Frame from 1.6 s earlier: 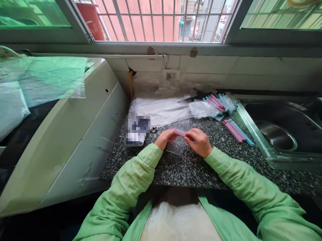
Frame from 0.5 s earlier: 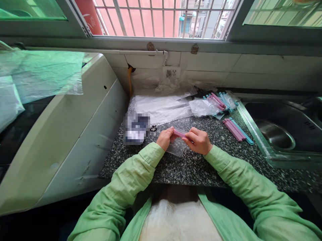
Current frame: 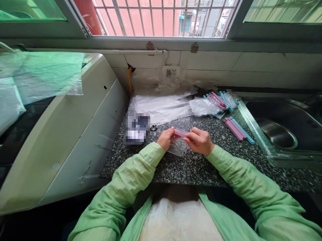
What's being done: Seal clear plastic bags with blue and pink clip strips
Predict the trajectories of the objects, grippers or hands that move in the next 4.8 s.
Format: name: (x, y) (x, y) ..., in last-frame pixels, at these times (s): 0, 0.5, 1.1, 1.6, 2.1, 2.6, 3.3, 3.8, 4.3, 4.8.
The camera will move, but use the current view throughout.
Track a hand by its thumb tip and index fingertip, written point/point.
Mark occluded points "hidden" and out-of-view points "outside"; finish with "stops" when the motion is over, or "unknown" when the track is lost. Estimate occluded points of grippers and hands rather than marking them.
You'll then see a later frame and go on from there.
pink sealing clip: (180, 134) (181, 134) (180, 133) (181, 133) (182, 131) (184, 131) (188, 129) (191, 128) stops
small folded clear plastic bag: (177, 146) (178, 146) (177, 145) (178, 145) (177, 143) (176, 140) (174, 138) stops
left hand: (176, 126)/(178, 135) (175, 126)/(178, 134) (176, 125)/(178, 135) (176, 124)/(177, 135) (173, 123)/(177, 133) (171, 121)/(174, 131) (167, 119)/(169, 129) (165, 118)/(167, 128) stops
right hand: (185, 138)/(187, 139) (185, 138)/(187, 138) (185, 137)/(186, 136) (185, 137)/(186, 135) (187, 135)/(188, 133) (191, 133)/(190, 131) (196, 129)/(198, 129) (198, 129)/(200, 129) (201, 128)/(203, 128) (201, 127)/(202, 128)

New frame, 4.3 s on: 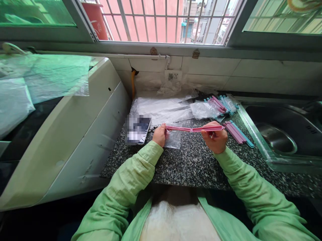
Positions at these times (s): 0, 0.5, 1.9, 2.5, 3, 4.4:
pink sealing clip: (194, 130) (194, 130) (197, 128) (194, 133) (193, 133) (184, 131)
left hand: (165, 120)/(166, 129) (165, 119)/(166, 130) (179, 132)/(176, 133) (179, 132)/(178, 132) stops
right hand: (201, 130)/(203, 131) (202, 130)/(203, 130) (195, 130)/(196, 129) (192, 134)/(193, 133) stops

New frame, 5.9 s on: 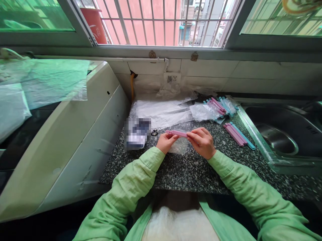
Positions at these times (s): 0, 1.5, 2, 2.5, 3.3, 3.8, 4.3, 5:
pink sealing clip: (180, 134) (179, 134) (179, 135) (180, 138) (181, 138) (181, 138) (181, 138) (191, 129)
small folded clear plastic bag: (179, 144) (179, 145) (178, 145) (179, 150) (179, 150) (179, 150) (179, 150) (190, 140)
left hand: (181, 135)/(180, 135) (184, 137)/(181, 135) (181, 134)/(180, 137) (184, 140)/(182, 144) (183, 138)/(179, 140) (183, 138)/(178, 140) (182, 137)/(180, 140) (187, 144)/(181, 147)
right hand: (189, 138)/(186, 134) (189, 138)/(185, 135) (188, 139)/(184, 136) (185, 142)/(184, 141) (185, 141)/(185, 141) (185, 141)/(186, 142) (185, 140)/(186, 141) (194, 132)/(194, 132)

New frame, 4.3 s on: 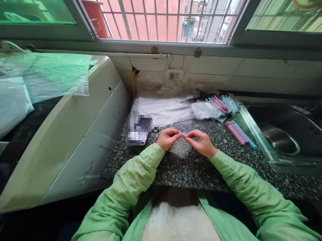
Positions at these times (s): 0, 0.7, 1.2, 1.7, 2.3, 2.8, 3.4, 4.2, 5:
pink sealing clip: (183, 135) (193, 127) (192, 126) (186, 136) (180, 124) (184, 128) (184, 130) (222, 98) (219, 102)
small folded clear plastic bag: (180, 147) (191, 138) (191, 138) (185, 146) (181, 133) (183, 136) (185, 137) (217, 109) (212, 110)
left hand: (184, 134)/(181, 137) (188, 141)/(182, 145) (187, 142)/(183, 146) (184, 135)/(180, 136) (172, 124)/(170, 126) (176, 126)/(173, 129) (183, 133)/(179, 134) (212, 100)/(210, 103) (207, 101)/(203, 102)
right hand: (186, 138)/(187, 139) (196, 130)/(196, 130) (196, 130)/(196, 130) (188, 139)/(188, 137) (189, 138)/(189, 141) (192, 133)/(193, 128) (194, 133)/(194, 131) (227, 103)/(228, 105) (224, 102)/(226, 104)

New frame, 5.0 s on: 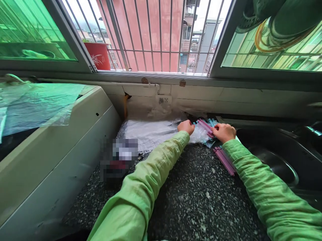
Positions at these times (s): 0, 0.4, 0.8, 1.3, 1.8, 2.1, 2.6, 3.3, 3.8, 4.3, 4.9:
small folded clear plastic bag: (200, 134) (192, 134) stops
large clear plastic bag: hidden hidden (164, 115) (169, 120) (171, 174) (169, 189) (172, 182) (181, 163) (178, 178) (177, 203) (184, 194)
left hand: (194, 125)/(191, 126) (164, 121)/(163, 121) (159, 120)/(157, 118) (159, 122)/(161, 122) (158, 181)/(159, 182) (154, 202)/(158, 201) (159, 158)/(159, 152) (155, 148)/(155, 150) (145, 202)/(151, 205) outside/(162, 226) (161, 162)/(161, 164)
right hand: (211, 127)/(214, 128) (177, 120)/(178, 119) (167, 114)/(166, 115) (178, 118)/(177, 119) (186, 189)/(188, 190) (189, 202)/(191, 199) (180, 160)/(175, 156) (200, 146)/(196, 146) (213, 195)/(205, 193) (212, 184)/(208, 181) (194, 158)/(197, 157)

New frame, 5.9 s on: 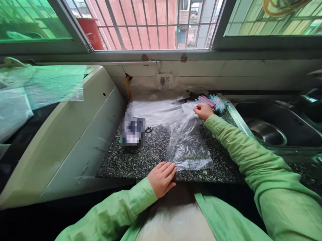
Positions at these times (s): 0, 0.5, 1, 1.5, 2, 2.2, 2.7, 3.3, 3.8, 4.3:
large clear plastic bag: (187, 141) (188, 143) (184, 146) (184, 148) (182, 157) (181, 158) (181, 145) (180, 139) (181, 140) (181, 143)
left hand: (177, 185)/(179, 169) (172, 172)/(174, 163) (173, 138)/(172, 137) (171, 181)/(174, 162) (163, 190)/(170, 189) (162, 189)/(167, 182) (163, 158)/(163, 160) (164, 147)/(162, 150) (168, 154)/(164, 151) (161, 155)/(159, 158)
right hand: (194, 111)/(194, 113) (195, 108)/(196, 106) (200, 182)/(193, 170) (210, 182)/(206, 168) (209, 186)/(205, 181) (210, 184)/(205, 184) (200, 142)/(203, 147) (190, 126)/(194, 129) (202, 152)/(204, 149) (205, 155)/(207, 157)

